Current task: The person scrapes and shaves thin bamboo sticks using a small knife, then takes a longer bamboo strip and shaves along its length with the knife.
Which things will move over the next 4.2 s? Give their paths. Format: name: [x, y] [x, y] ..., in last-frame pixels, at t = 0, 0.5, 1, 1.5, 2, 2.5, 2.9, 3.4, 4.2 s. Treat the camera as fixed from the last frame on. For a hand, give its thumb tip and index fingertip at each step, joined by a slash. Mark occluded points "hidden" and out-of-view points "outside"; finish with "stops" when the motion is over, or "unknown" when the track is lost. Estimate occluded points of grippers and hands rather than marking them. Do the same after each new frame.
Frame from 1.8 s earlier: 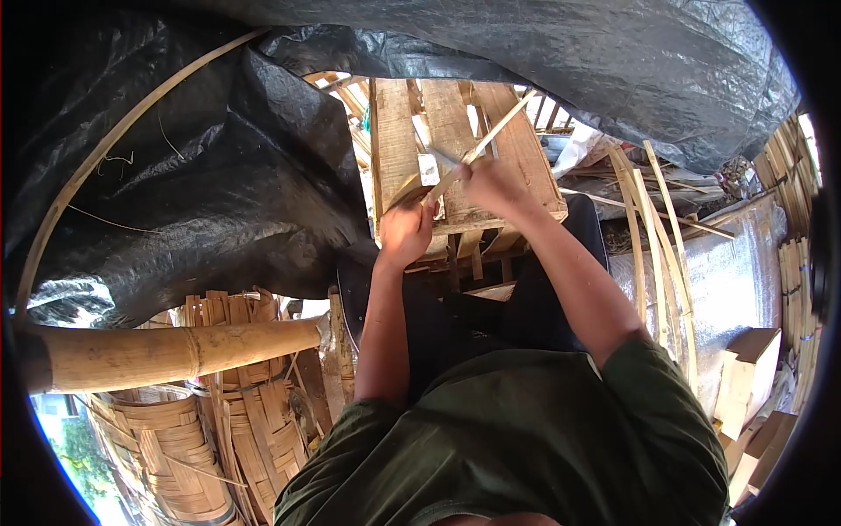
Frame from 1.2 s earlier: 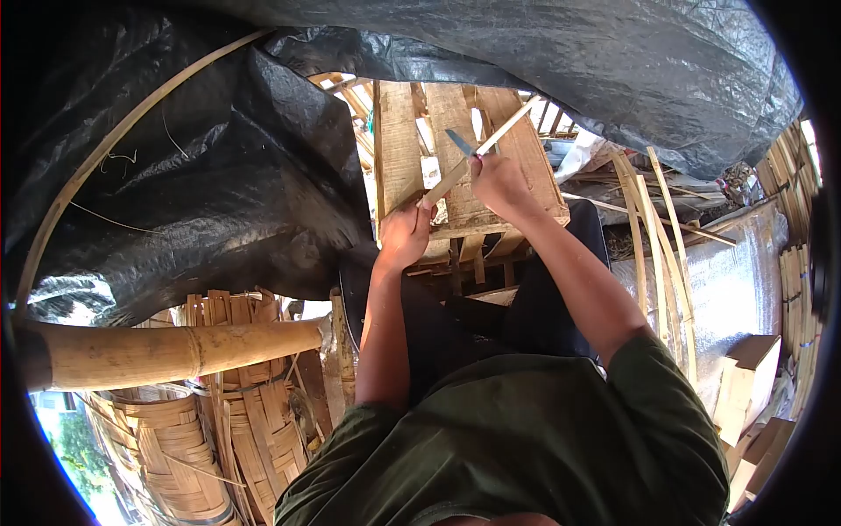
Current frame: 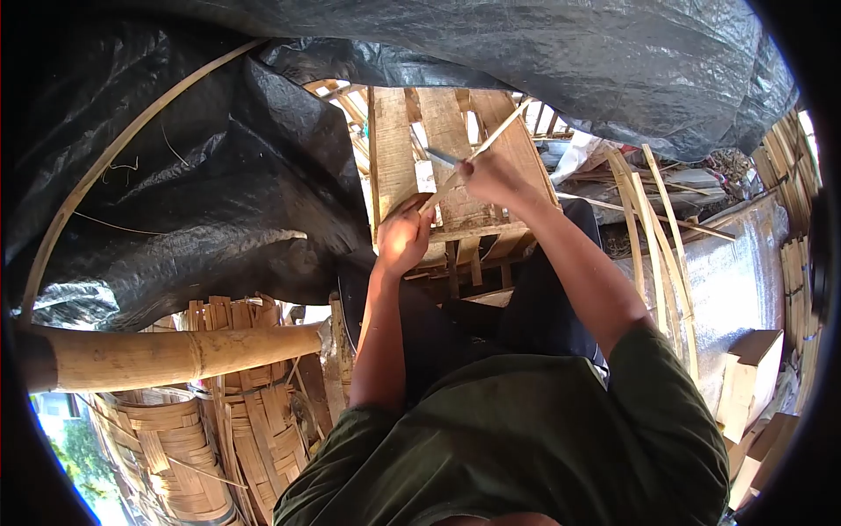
small knife with pink handle: [452, 162] [446, 172] [448, 178] stops
left hand: [430, 210]/[429, 220] [385, 215]/[367, 199] [388, 256]/[372, 226] [399, 262]/[378, 228] [405, 265]/[381, 241] [417, 268]/[384, 250] [429, 265]/[387, 252] [429, 266]/[391, 243] [425, 267]/[392, 245]
right hand: [455, 165]/[473, 179] [455, 188]/[461, 176] stops

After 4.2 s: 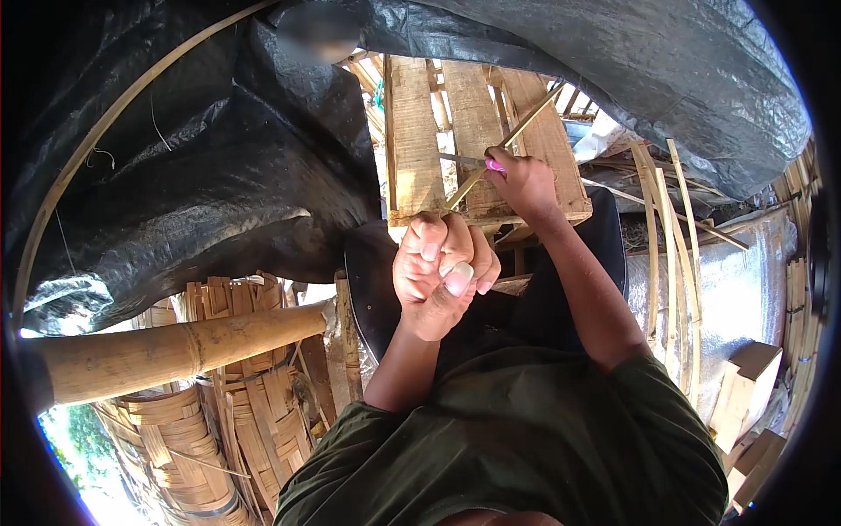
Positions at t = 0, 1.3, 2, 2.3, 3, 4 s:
small knife with pink handle: [474, 162] [475, 161] [475, 161] [476, 161] [476, 162] [495, 156]
left hand: [473, 285]/[430, 252] [450, 310]/[404, 278] [451, 315]/[403, 286] [454, 315]/[407, 285] [473, 304]/[416, 282] [453, 204]/[448, 194]

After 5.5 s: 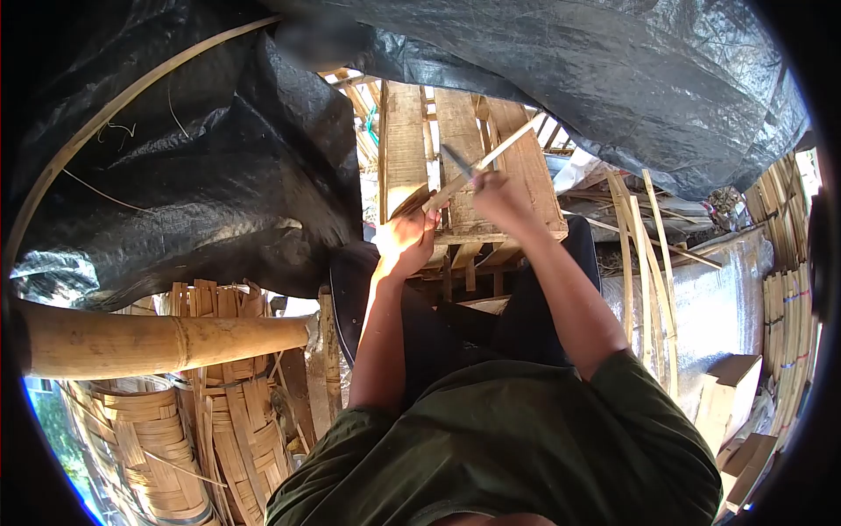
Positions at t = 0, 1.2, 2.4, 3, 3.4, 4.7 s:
small knife with pink handle: [467, 168] [430, 194] [449, 168] [447, 170] [449, 174] [447, 179]
left hand: [435, 210]/[441, 209] [435, 215]/[432, 222] [435, 213]/[438, 206] [422, 205]/[418, 200] [429, 208]/[424, 202] [326, 252]/[310, 237]
right hand: [473, 173]/[478, 195] [438, 205]/[444, 230] [450, 190]/[458, 180] [455, 192]/[463, 185] stops

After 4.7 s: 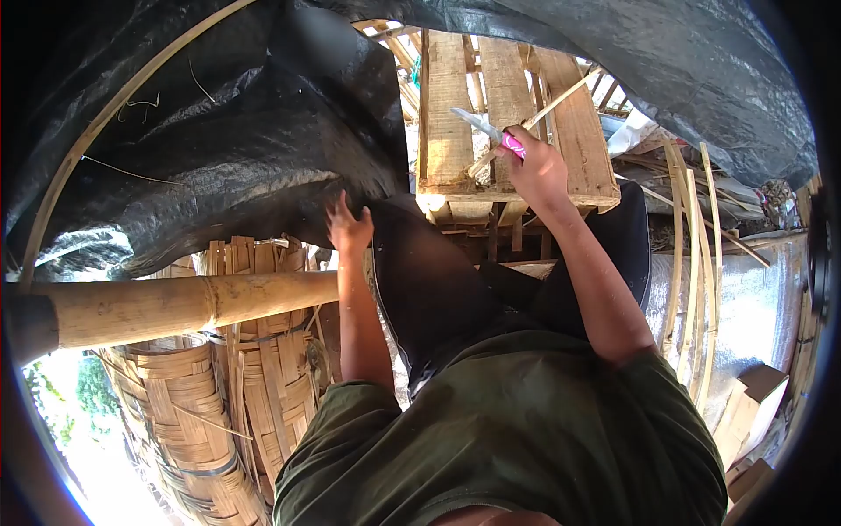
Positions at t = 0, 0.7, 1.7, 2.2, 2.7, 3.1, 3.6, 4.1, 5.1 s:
small knife with pink handle: [491, 131] [494, 134] [492, 127] [490, 133] [487, 133] [488, 134] [488, 132] [512, 106] [556, 61]
thin flat bamboo stick: [528, 125] [529, 124] [530, 121] [532, 120] [534, 119] [532, 119] [531, 119] [527, 114] [510, 105]
left hand: [366, 206]/[350, 190] [441, 303]/[454, 290] [479, 173]/[473, 147] [362, 155]/[379, 143] [411, 145]/[398, 116] [400, 150]/[431, 109] [445, 152]/[446, 130] [479, 154]/[483, 151] [461, 142]/[465, 127]
right hand: [503, 149]/[508, 135] [501, 150]/[508, 137] [499, 147]/[506, 139] [498, 147]/[507, 136] [498, 148]/[507, 137] [498, 149]/[507, 134] [496, 146]/[506, 134] [521, 119]/[526, 124] [567, 78]/[568, 93]

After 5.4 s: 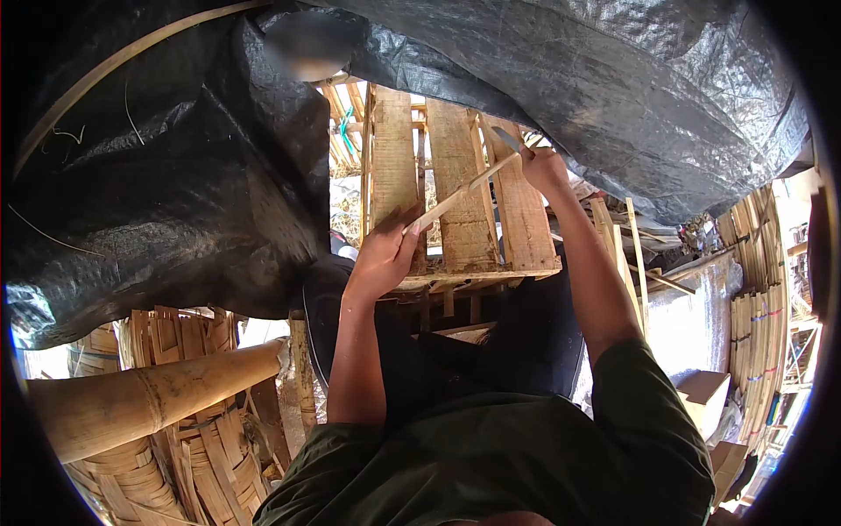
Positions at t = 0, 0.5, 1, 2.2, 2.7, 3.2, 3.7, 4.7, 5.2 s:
small knife with pink handle: [516, 146] [500, 155] [511, 157] [503, 158] [511, 157] [521, 154] [521, 160] [473, 177] [498, 161]
left hand: [418, 225]/[419, 206] [421, 225]/[423, 211] [422, 221]/[423, 211] [422, 223]/[419, 212] [422, 220]/[416, 234] [419, 219]/[420, 232] [420, 218]/[424, 227] [419, 219]/[417, 226] [417, 219]/[408, 234]
right hand: [518, 146]/[529, 160] [514, 149]/[525, 165] [521, 151]/[531, 177] [507, 158]/[520, 180] [512, 153]/[527, 178] [504, 161]/[517, 186] [515, 164]/[513, 178] [490, 171]/[497, 190] [498, 172]/[499, 194]

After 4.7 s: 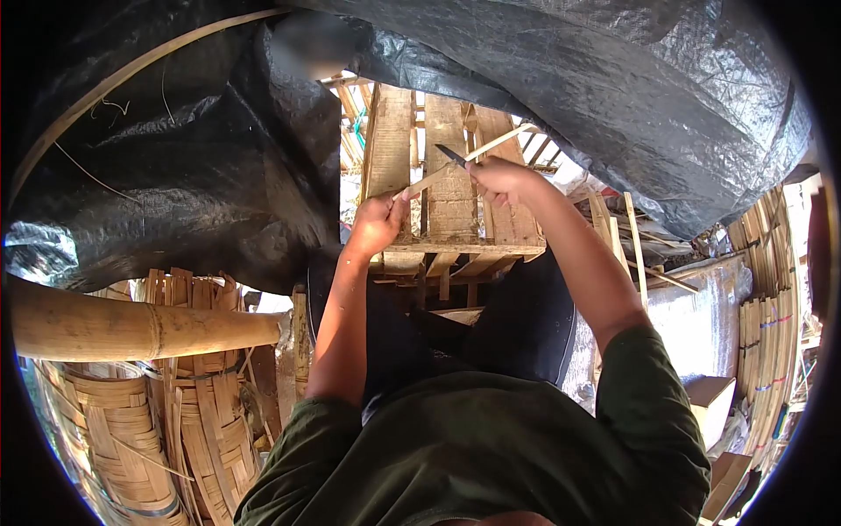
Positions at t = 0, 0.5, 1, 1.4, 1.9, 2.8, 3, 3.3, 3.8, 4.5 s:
small knife with pink handle: [460, 160] [480, 144] [442, 180] [435, 182] [438, 184] [444, 186] [453, 183] [551, 187] [446, 156] [441, 157]
thin flat bamboo stick: [463, 162] [463, 160] [455, 181] [459, 182] [460, 185] [466, 183] [479, 177] [483, 169] [480, 163] [481, 161]
left hand: [407, 195]/[408, 203] [406, 194]/[400, 210] [404, 225]/[404, 206] [313, 283]/[331, 298] [311, 268]/[324, 263] [411, 262]/[410, 234] [434, 227]/[434, 201] [416, 216]/[421, 202] [485, 234]/[498, 201] [567, 256]/[572, 233]
right hand: [475, 155]/[482, 172] [480, 154]/[481, 173] [462, 192]/[459, 184] [460, 196]/[457, 183] [459, 196]/[457, 184] [461, 199]/[460, 185] [476, 194]/[475, 180] [551, 207]/[548, 200] [462, 174]/[463, 166] [461, 179]/[463, 174]

